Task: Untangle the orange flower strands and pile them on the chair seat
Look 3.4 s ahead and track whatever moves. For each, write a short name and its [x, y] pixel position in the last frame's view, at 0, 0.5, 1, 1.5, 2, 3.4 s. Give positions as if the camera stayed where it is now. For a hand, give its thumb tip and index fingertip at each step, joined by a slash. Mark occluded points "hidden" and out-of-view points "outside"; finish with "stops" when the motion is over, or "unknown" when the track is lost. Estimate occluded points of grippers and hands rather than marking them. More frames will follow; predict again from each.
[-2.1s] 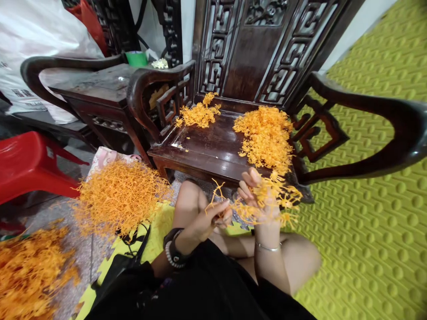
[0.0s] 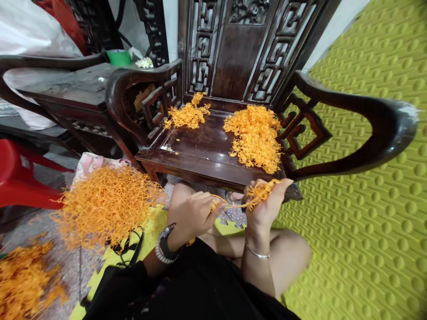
orange plastic flower strand: [244, 199] [252, 201] [259, 203] [279, 232] [213, 224] [192, 227]
left hand: [223, 204]/[221, 215] [232, 167]/[224, 170] [273, 182]/[270, 187] [278, 226]/[248, 239] [232, 199]/[214, 212] [212, 200]/[196, 211]

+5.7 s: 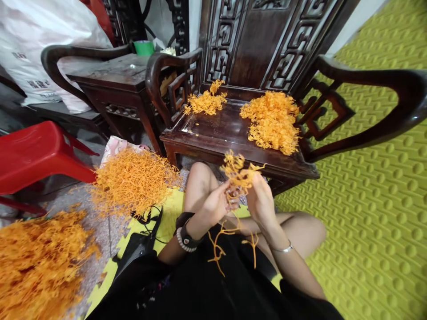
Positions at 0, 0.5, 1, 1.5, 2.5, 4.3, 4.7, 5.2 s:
orange plastic flower strand: [237, 191] [243, 200] [245, 187] [256, 187] [280, 166] [246, 154] [238, 148] [243, 144]
left hand: [229, 182]/[233, 186] [226, 189]/[229, 185] [213, 187]/[208, 183] [254, 193]/[251, 194] [275, 172]/[273, 168] [239, 151]/[239, 162] [236, 142]/[236, 152] [242, 137]/[237, 150]
right hand: [250, 178]/[244, 181] [260, 191]/[255, 189] [252, 181]/[246, 182] [270, 173]/[254, 176] [293, 153]/[289, 166] [318, 106]/[308, 124] [284, 118]/[284, 120] [287, 119]/[282, 115]

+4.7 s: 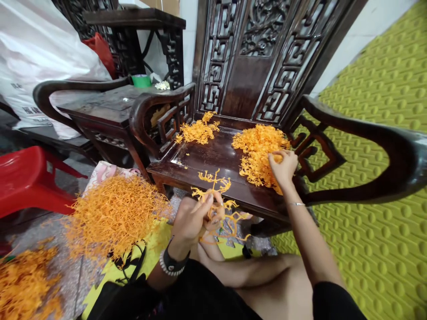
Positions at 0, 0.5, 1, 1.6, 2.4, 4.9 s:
orange plastic flower strand: [218, 201] [222, 197] [225, 197] [229, 205] [209, 212] hidden
left hand: [214, 195]/[216, 203] [220, 192]/[217, 202] [222, 192]/[220, 198] [228, 196]/[233, 203] [213, 208]/[211, 220] [95, 176]/[92, 181]
right hand: [272, 154]/[272, 156] [274, 157]/[269, 152] [265, 153]/[267, 156] [231, 213]/[232, 204] [309, 157]/[302, 174] [211, 123]/[215, 125]

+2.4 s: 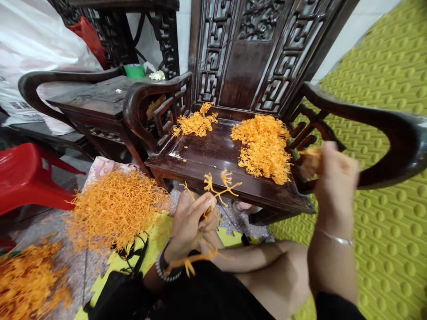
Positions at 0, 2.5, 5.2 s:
left hand: [212, 199]/[210, 210] [92, 172]/[90, 177] [265, 205]/[268, 213]
right hand: [309, 144]/[301, 162] [209, 115]/[212, 117] [300, 164]/[293, 160]

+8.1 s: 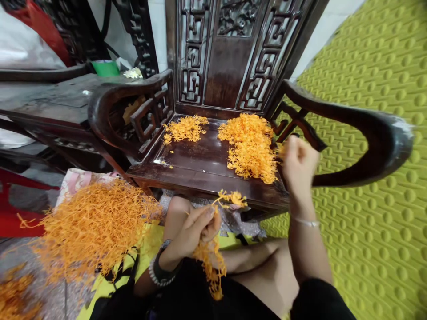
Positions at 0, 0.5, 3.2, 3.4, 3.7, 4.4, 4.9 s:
orange plastic flower strand: [213, 240] [212, 217] hidden hidden hidden hidden hidden
orange plastic flower strand: hidden hidden [87, 224] [75, 230] [140, 227] [201, 239] [196, 248]
left hand: [212, 209]/[213, 230] [209, 199]/[217, 217] [65, 190]/[57, 196] [24, 185]/[34, 183] [70, 162]/[121, 173] [186, 195]/[188, 217] [177, 219]/[188, 219]
right hand: [275, 141]/[271, 148] [254, 137]/[252, 142] unknown

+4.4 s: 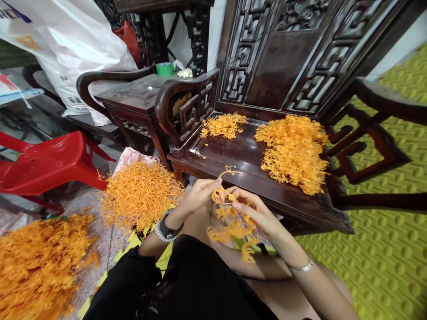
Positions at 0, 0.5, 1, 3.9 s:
orange plastic flower strand: [230, 218] [224, 225] [278, 213] [231, 229]
left hand: [222, 178]/[220, 198] [214, 193]/[220, 199] [242, 231]/[248, 238] [239, 213]/[235, 233]
right hand: [230, 203]/[233, 207] [253, 214]/[257, 221] [348, 206]/[265, 186] [326, 146]/[325, 152]

